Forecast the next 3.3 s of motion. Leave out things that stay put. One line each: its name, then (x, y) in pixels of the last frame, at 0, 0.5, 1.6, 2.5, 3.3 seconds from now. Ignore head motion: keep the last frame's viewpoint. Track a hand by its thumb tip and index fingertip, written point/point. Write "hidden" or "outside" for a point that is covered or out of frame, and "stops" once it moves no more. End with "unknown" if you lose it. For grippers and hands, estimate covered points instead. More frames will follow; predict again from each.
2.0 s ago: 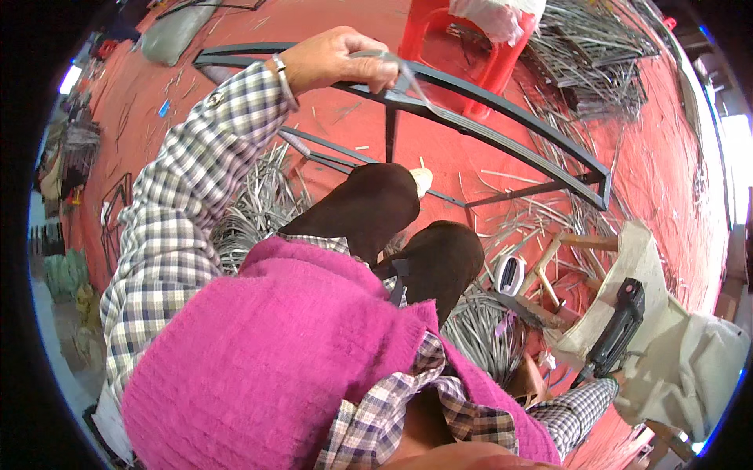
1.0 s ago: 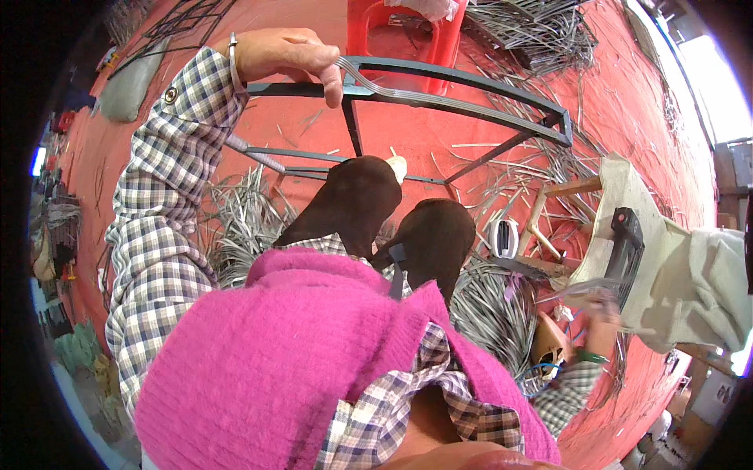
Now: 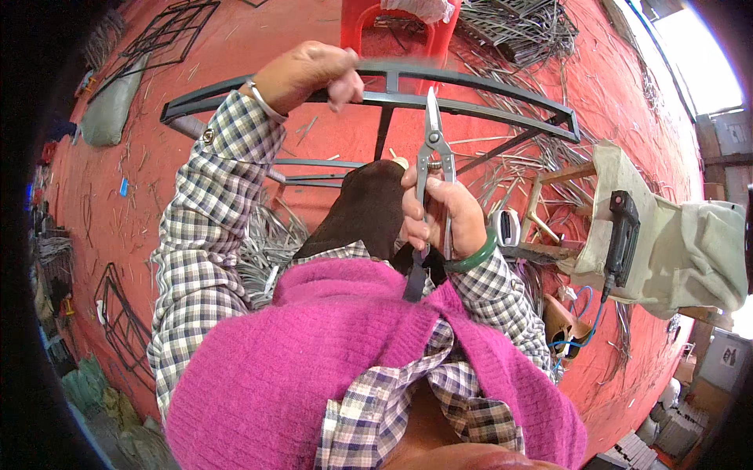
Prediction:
dark metal chair frame: (386, 115) (376, 115) (407, 106) (318, 102) (421, 83)
left hand: (355, 49)/(335, 101) (374, 74)/(376, 78) (412, 91)/(385, 75) (312, 77)/(276, 92) (365, 47)/(350, 58)
right hand: (435, 178)/(408, 179) (626, 205)/(646, 202) (534, 150)/(551, 131) outside outside

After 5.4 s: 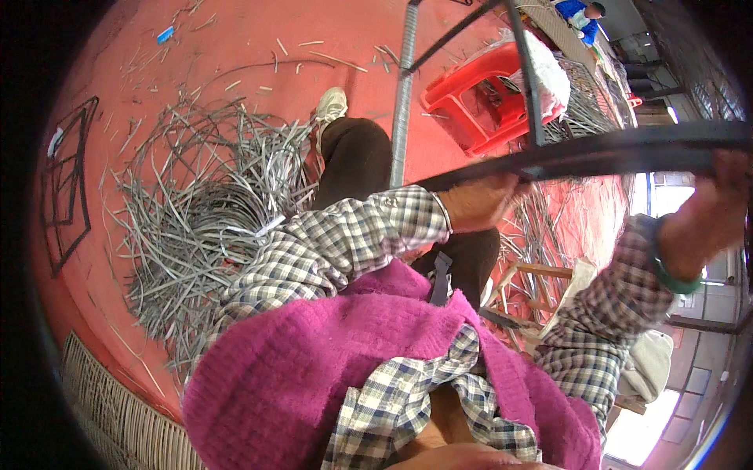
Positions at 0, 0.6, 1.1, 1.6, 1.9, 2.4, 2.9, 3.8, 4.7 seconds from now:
dark metal chair frame: (500, 123) (482, 110) (525, 110) (481, 123) (484, 128) (501, 129) (512, 164) (498, 136) (398, 104)
left hand: (521, 202)/(514, 187) (453, 241)/(448, 236) (554, 153)/(548, 148) (287, 208)/(284, 205) (241, 232)/(245, 238) (230, 213)/(221, 225) (243, 207)/(235, 217) (231, 183)/(236, 195) (227, 202)/(236, 213)

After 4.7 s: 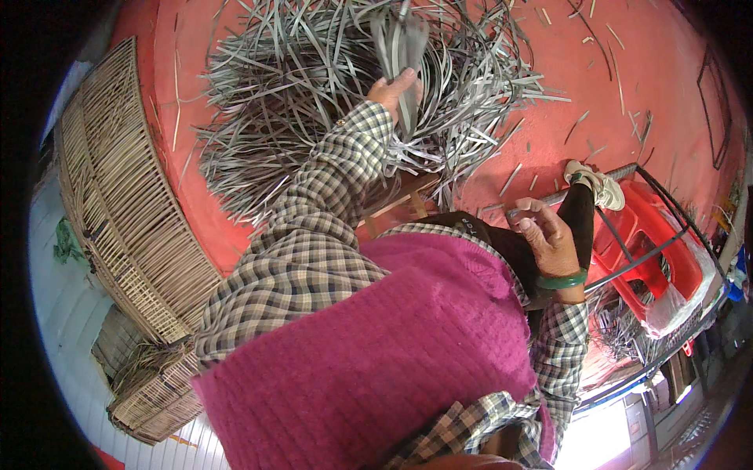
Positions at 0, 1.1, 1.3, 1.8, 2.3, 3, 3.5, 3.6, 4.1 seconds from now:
bundle of grey rattan strips: (402, 65) (374, 32) (397, 56) (402, 71) (503, 135) (574, 197) (631, 245) (626, 235) (582, 195)
left hand: (415, 73)/(408, 82) (410, 68)/(382, 68) (401, 58)/(399, 68) (425, 75)/(432, 85) (459, 198)/(461, 185) (401, 149)/(399, 129) (384, 127)/(376, 115) (377, 128)/(364, 114) (575, 200)/(573, 185)
right hand: (524, 220)/(522, 206) (509, 231)/(510, 218) (508, 230)/(510, 217) (508, 229)/(509, 215) (483, 157)/(493, 147) (731, 314)/(725, 310) (700, 324)/(707, 321) (692, 303)/(700, 298) (573, 198)/(558, 206)

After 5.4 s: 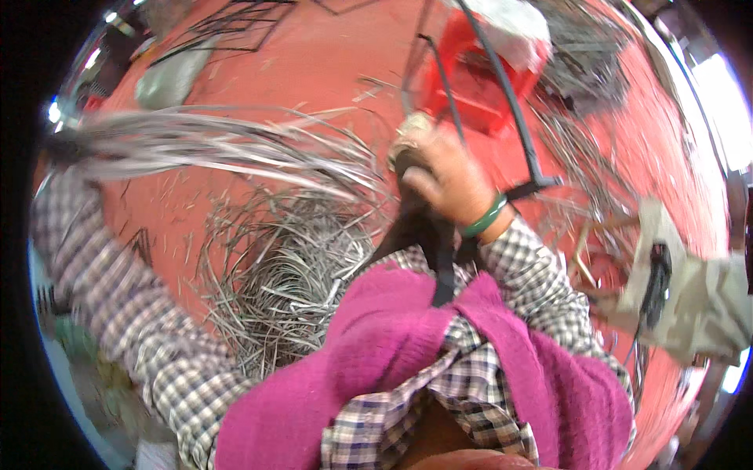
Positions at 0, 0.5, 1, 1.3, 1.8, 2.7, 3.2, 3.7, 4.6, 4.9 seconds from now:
dark metal chair frame: (476, 106) (467, 163) (501, 147) stops
black pneumatic staple gun: (655, 284) (655, 284) (655, 284) (655, 284) (655, 284) (655, 284) (655, 284) (656, 263) (672, 244) (629, 216)
bundle of grey rattan strips: (188, 141) (462, 138) (507, 155) (501, 155) (488, 153) (464, 131) (506, 159) (502, 157) (508, 160) (520, 162)
long grey rattan strip: hidden hidden hidden hidden hidden (505, 197) (518, 197) (509, 201) (513, 203) (519, 205)
left hand: (94, 64)/(104, 58) (462, 163)/(457, 173) (504, 206)/(497, 200) (504, 187)/(493, 192) (502, 179)/(495, 185) (497, 163)/(483, 161) (512, 199)/(494, 204) (504, 201)/(483, 203) (502, 206)/(480, 207) (511, 207)/(487, 210)
right hand: (421, 178)/(418, 141) (519, 176)/(505, 168) (493, 167)/(488, 137) (526, 157)/(512, 137) (541, 194)/(541, 173) (550, 192)/(547, 208) (611, 195)/(604, 187) (648, 280)/(661, 277) (666, 268)/(669, 262) (630, 260)/(633, 234)

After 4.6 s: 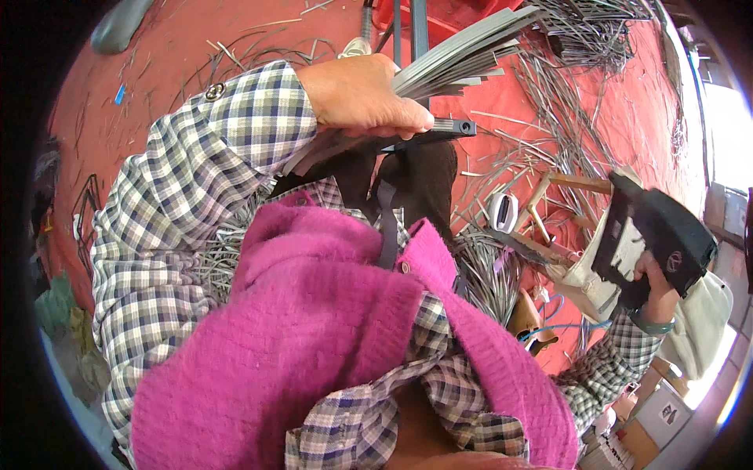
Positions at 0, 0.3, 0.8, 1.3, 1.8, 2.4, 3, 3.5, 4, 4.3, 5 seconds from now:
dark metal chair frame: (418, 41) (418, 41) (418, 41) (418, 41) (445, 20) (473, 8) outside outside (432, 9) outside (435, 26)
black pneumatic staple gun: (657, 235) (615, 182) (591, 173) (599, 179) (621, 214) (585, 249) (583, 239) (586, 240) (596, 248) (586, 243) (605, 213)
bundle of grey rattan strips: (441, 67) (457, 71) (462, 77) (462, 75) (469, 48) (543, 55) (540, 50) (543, 75) (569, 82) (572, 61) outside
long grey rattan strip: (442, 126) (450, 128) (449, 136) (456, 133) (456, 119) (521, 98) (525, 85) (530, 117) (521, 102) (516, 93) (546, 68)
left hand: (424, 127)/(394, 126) (435, 130)/(403, 131) (442, 137)/(408, 140) (444, 133)/(415, 133) (460, 98)/(443, 99) (534, 90)/(510, 94) (526, 76)/(505, 86) (531, 110)/(505, 115) (557, 112)/(531, 108) (558, 90)/(532, 95) (522, 24)/(509, 41)
right hand: (641, 258)/(646, 252) (600, 237)/(611, 205) (574, 232)/(586, 191) (585, 236)/(588, 192) (602, 233)/(608, 220) (572, 266)/(587, 244) (567, 254)/(582, 230) (570, 255)/(581, 231) (586, 266)/(597, 247) (574, 267)/(582, 252) (596, 233)/(603, 220)

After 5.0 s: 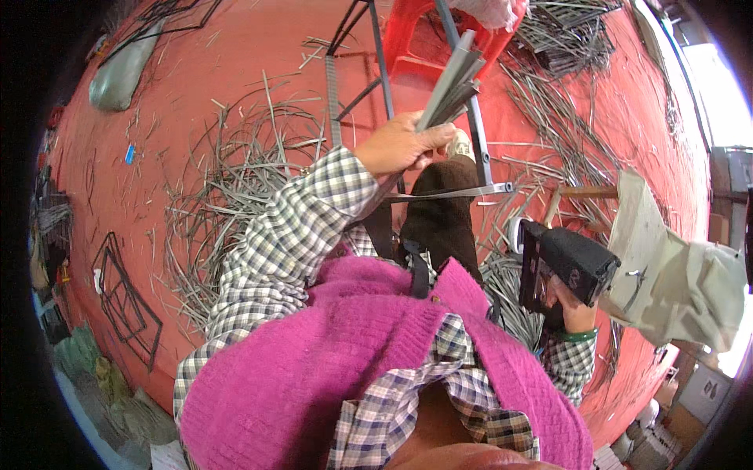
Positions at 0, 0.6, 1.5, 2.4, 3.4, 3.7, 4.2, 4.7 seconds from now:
dark metal chair frame: (394, 94) (394, 94) (394, 94) (394, 94) (394, 94) (394, 94) (372, 80) (380, 129)
black pneumatic staple gun: (567, 264) (574, 263) (642, 256) (643, 243) (645, 272) stops
bundle of grey rattan strips: (447, 94) (463, 138) (474, 153) (458, 137) (454, 154) (465, 158) (444, 61) (471, 228)
long grey rattan strip: (447, 194) (447, 194) (447, 194) (447, 194) (447, 194) (448, 196) (449, 200) (418, 330)
left hand: (456, 127)/(452, 138) (466, 169)/(459, 165) (475, 186)/(467, 187) (460, 172)/(446, 182) (460, 181)/(460, 199) (467, 190)/(470, 198) (463, 98)/(471, 110) (468, 274)/(472, 268)
right hand: (555, 284)/(563, 272) (551, 284)/(566, 264) (627, 267)/(633, 261) (634, 251)/(651, 249) (487, 205)/(476, 190) (483, 205)/(486, 199) (477, 213)/(485, 195) (450, 351)/(458, 332)

